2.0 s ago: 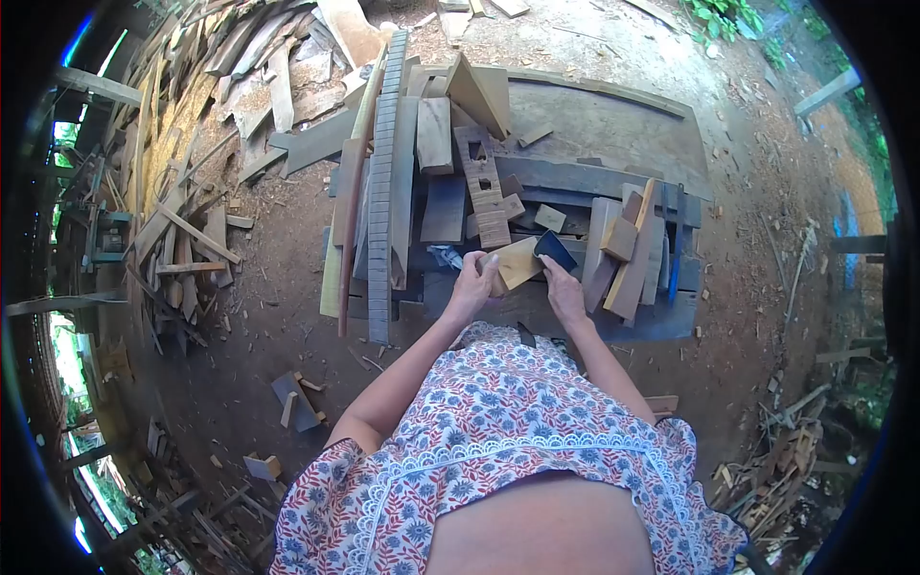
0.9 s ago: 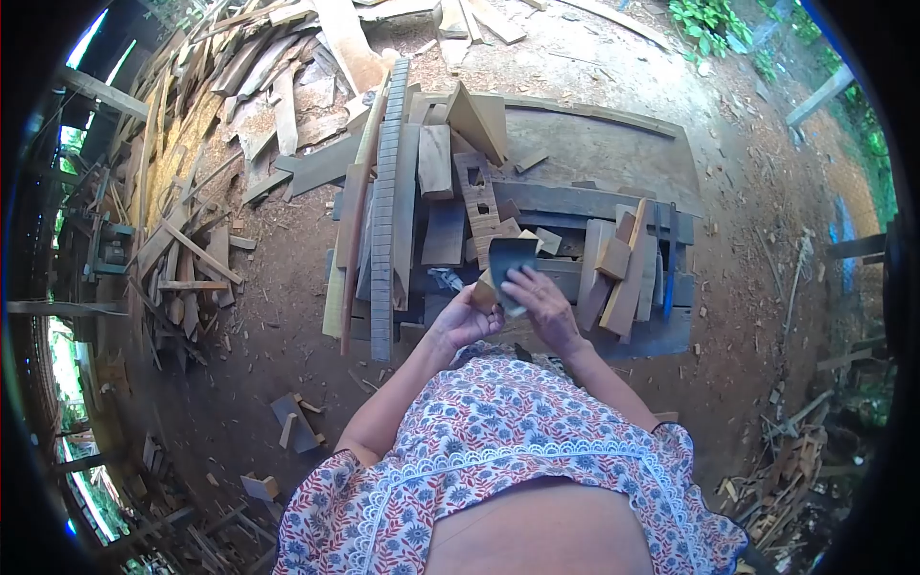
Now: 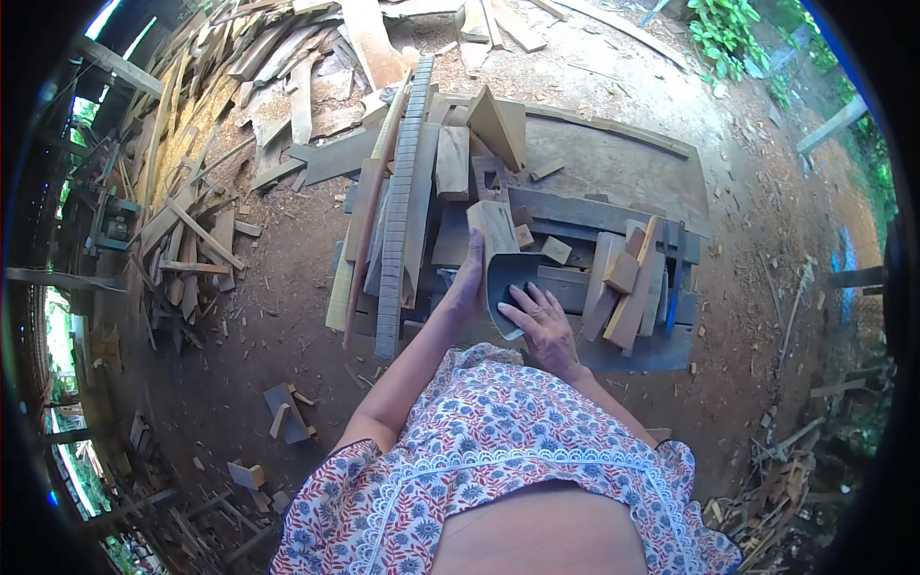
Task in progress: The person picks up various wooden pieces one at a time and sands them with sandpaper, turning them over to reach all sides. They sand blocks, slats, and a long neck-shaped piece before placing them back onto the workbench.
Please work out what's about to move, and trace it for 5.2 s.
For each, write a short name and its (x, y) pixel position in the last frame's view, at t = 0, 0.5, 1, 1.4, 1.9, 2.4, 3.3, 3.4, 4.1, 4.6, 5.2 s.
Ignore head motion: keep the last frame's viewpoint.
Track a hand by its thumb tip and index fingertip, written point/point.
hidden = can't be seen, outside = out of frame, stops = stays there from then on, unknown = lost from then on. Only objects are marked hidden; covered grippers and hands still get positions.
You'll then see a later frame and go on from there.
dark sandpaper sheet: (512, 287) (549, 238) (611, 230) (716, 330) (718, 328) (718, 316) (695, 292) (688, 287) (599, 245) (527, 263) (495, 259)
pale streaked wood block: (494, 237) (500, 273) (535, 297) (592, 226) (646, 219) (672, 305) (568, 287) stops
wood plank with two square holes: (489, 181) (489, 181) (489, 181) (489, 181) (489, 181) (489, 181) (489, 181) (489, 181) (487, 256) (471, 299) (470, 304)
left hand: (472, 229)/(514, 240) (476, 244)/(517, 254) (527, 256)/(549, 269) (592, 204)/(592, 207) (647, 196)/(646, 205) (679, 294)/(666, 275) (553, 269)/(547, 280) (507, 263)/(515, 284) (455, 274)/(470, 281) (434, 304)/(443, 317) (455, 327)/(441, 320)
right hand: (523, 325)/(504, 302) (561, 284)/(554, 259) (607, 273)/(609, 247) (710, 343)/(699, 352) (713, 341)/(702, 352) (712, 328)/(706, 336) (692, 311)/(688, 324) (686, 305)/(682, 318) (601, 276)/(597, 262) (523, 289)/(512, 273) (505, 286)/(492, 271)

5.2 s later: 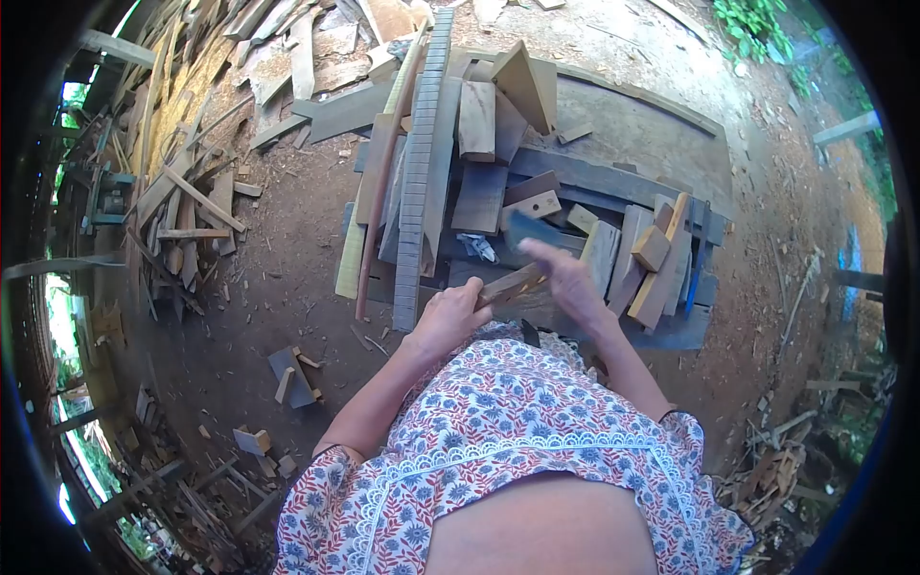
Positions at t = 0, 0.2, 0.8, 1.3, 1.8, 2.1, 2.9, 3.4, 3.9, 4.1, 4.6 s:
dark sandpaper sheet: (533, 233) (524, 257) (514, 282) (586, 203) (717, 237) (725, 272) (664, 243) (658, 254) (658, 232) (587, 240) (587, 170)
wood plank with two square holes: (510, 286) (518, 289) (518, 262) (526, 248) (613, 176) (634, 194) stops
wood block with round holes: (530, 208) (530, 208) (530, 208) (530, 208) (530, 208) (530, 208) (532, 208) (533, 199) (552, 211) (562, 212) (555, 243)
left hand: (488, 307)/(471, 298) (488, 317)/(475, 305) (473, 279)/(492, 279) (490, 272)/(511, 275) (594, 195)/(602, 193) (627, 212)/(623, 201) (505, 211)/(517, 224) (503, 192)/(518, 204) (543, 212)/(549, 216) (542, 216)/(557, 217) (533, 237)/(550, 234)
right hand: (543, 264)/(530, 246) (539, 283)/(522, 272) (534, 313)/(520, 294) (592, 248)/(583, 226) (699, 267)/(698, 260) (719, 292)/(711, 303) (667, 264)/(663, 279) (660, 276)/(654, 294) (649, 265)/(650, 255) (579, 284)/(570, 259) (581, 200)/(578, 168)

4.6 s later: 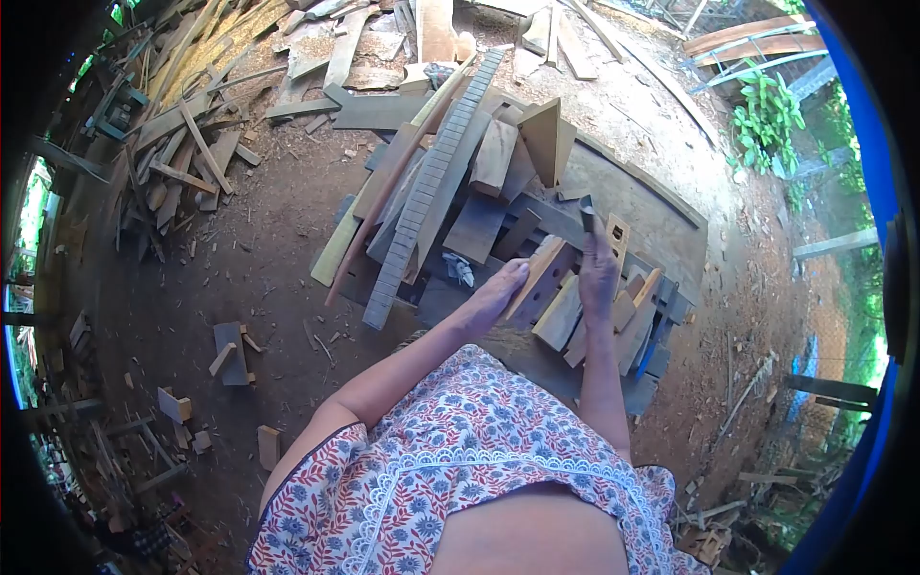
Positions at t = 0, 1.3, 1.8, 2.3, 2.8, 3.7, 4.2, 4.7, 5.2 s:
dark sandpaper sheet: (588, 218) (536, 252) (571, 217) (553, 244) (578, 236) (681, 287) (704, 338) (678, 287) (624, 286)
wood block with round holes: (538, 280) (511, 245) (523, 272) (509, 255) (525, 276) (605, 288) (642, 238) (644, 246) (644, 246)
left hand: (527, 263)/(540, 267) (494, 234)/(513, 232) (513, 251)/(530, 256) (494, 239)/(515, 245) (523, 257)/(534, 260) (603, 271)/(607, 284) (646, 240)/(637, 227) (535, 257)/(537, 266) (530, 240)/(517, 222)
right hand: (576, 243)/(582, 214) (537, 301)/(528, 272) (566, 255)/(570, 229) (553, 291)/(548, 266) (565, 269)/(564, 246) (665, 316)/(670, 298) (698, 354)/(695, 356) (677, 303)/(671, 311) (625, 311)/(625, 308)

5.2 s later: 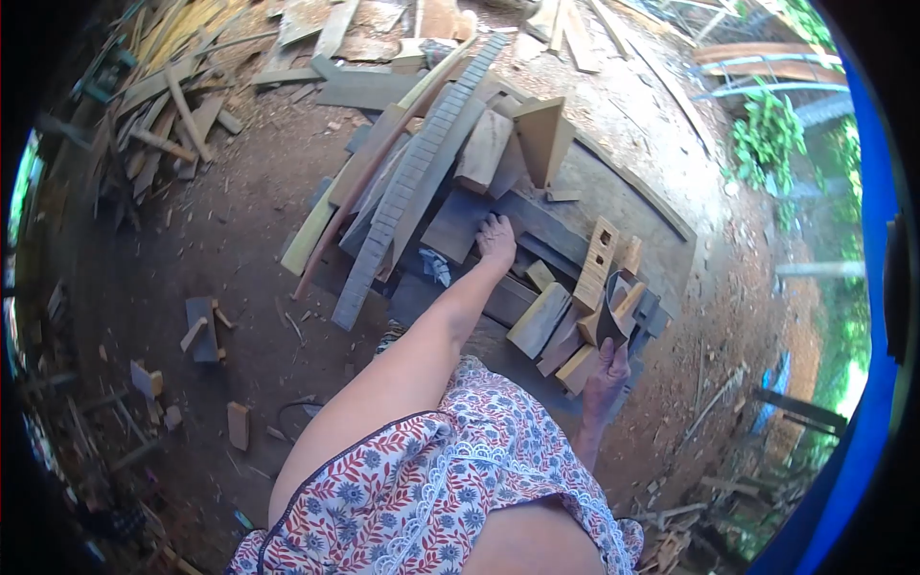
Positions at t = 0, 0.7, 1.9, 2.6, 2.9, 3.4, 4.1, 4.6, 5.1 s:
dark sandpaper sheet: (609, 313) (555, 278) (599, 258) (604, 269) (595, 298) (678, 356) (624, 308) (618, 311) (533, 287)
short thin brown wood slat: (492, 226) (520, 283) (526, 297) (517, 301) (517, 315) (575, 292) (593, 284) stops
wide flat wood board: (454, 226) (454, 226) (454, 226) (454, 226) (454, 226) (454, 226) (454, 226) (451, 216) (519, 242)
left hand: (514, 242)/(501, 222) (539, 260)/(548, 271) (536, 277)/(552, 286) (537, 285)/(552, 293) (555, 290)/(566, 299) (598, 289)/(599, 282) (459, 260)/(464, 271) (433, 224)/(448, 231) (495, 267)/(510, 269)
right hand: (607, 341)/(607, 335) (525, 321)/(525, 288) (580, 295)/(588, 271) (584, 307)/(594, 282) (570, 337)/(577, 317) (669, 375)/(675, 363) (621, 324)/(625, 309) (612, 338)/(618, 319) (524, 325)/(516, 305)

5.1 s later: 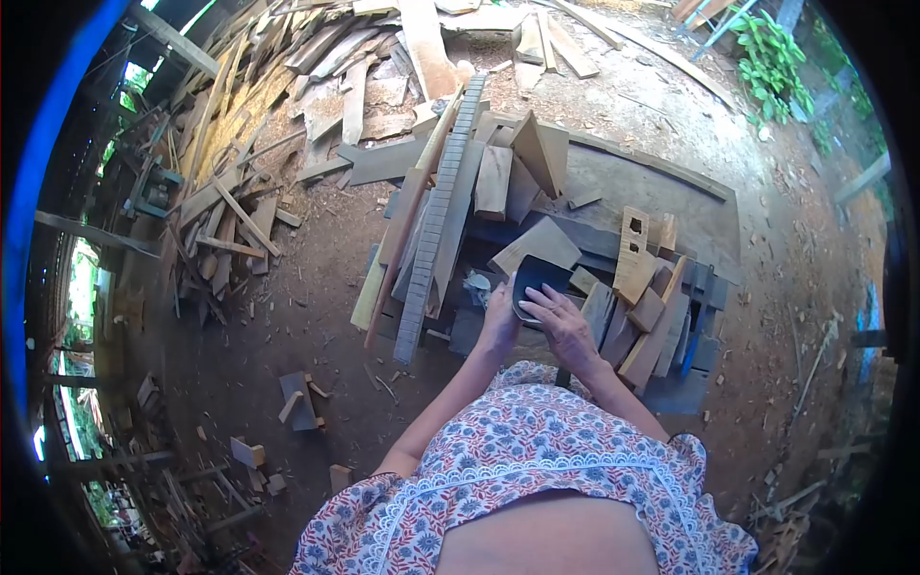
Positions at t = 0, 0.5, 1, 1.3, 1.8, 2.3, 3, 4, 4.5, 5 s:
dark sandpaper sheet: (540, 282) (568, 246) (603, 225) (614, 244) (631, 241) (604, 298) (626, 254) (556, 296) (567, 272) (557, 289)
wide flat wood board: (535, 250) (531, 260) (554, 271) (564, 263) (573, 263) (570, 275) (542, 270) (558, 253) (549, 308) (543, 298)
left hand: (511, 276)/(528, 275) (529, 268)/(539, 266) (547, 289)/(548, 272) (551, 286)/(551, 267) (549, 291)/(560, 262) (552, 319)/(576, 288) (518, 266)/(527, 261) (521, 257)/(565, 263) (528, 275)/(564, 280) (538, 287)/(556, 288)
right hand: (544, 319)/(527, 302) (569, 284)/(560, 263) (590, 259)/(589, 240) (617, 256)/(615, 243) (626, 255)/(628, 245) (601, 280)/(590, 275) (629, 274)/(622, 258) (555, 341)/(532, 323) (569, 307)/(557, 282) (558, 334)/(543, 306)

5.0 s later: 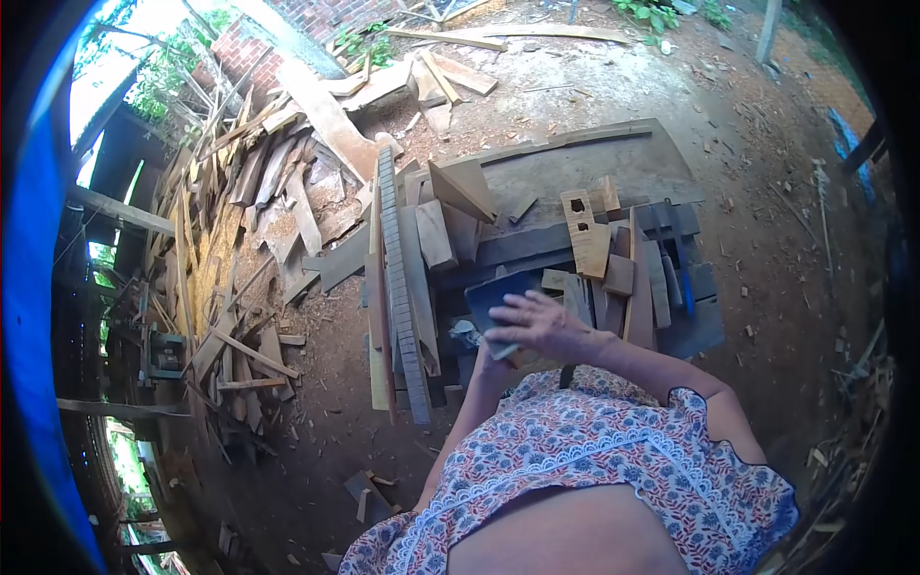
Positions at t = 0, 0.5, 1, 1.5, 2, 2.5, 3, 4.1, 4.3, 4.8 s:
dark sandpaper sheet: (502, 305) (660, 200) (681, 245) (624, 229) (616, 247) (478, 325) (481, 343) (489, 340) (529, 316) (497, 315)
wide flat wood board: (507, 316) (565, 265) (607, 236) stops
thick rectangular wood block: (436, 236) (436, 236) (436, 236) (436, 236) (440, 246) (508, 315) (506, 330) (513, 336) (510, 343) (494, 299)
left hand: (497, 309)/(517, 301) (557, 258)/(547, 244) (596, 232)/(583, 220) (426, 263)/(442, 281) (437, 258)/(446, 264) (499, 354)/(482, 343) (501, 367)/(479, 353) (501, 373)/(483, 356) (504, 373)/(484, 356) (496, 339)/(484, 323)
right hand: (525, 342)/(494, 325) (661, 225)/(656, 206) (686, 266)/(687, 262) (629, 252)/(624, 232) (627, 271)/(622, 253) (501, 352)/(474, 347) (505, 343)/(485, 341) (524, 348)/(500, 343) (549, 316)/(525, 307) (523, 338)/(497, 333)

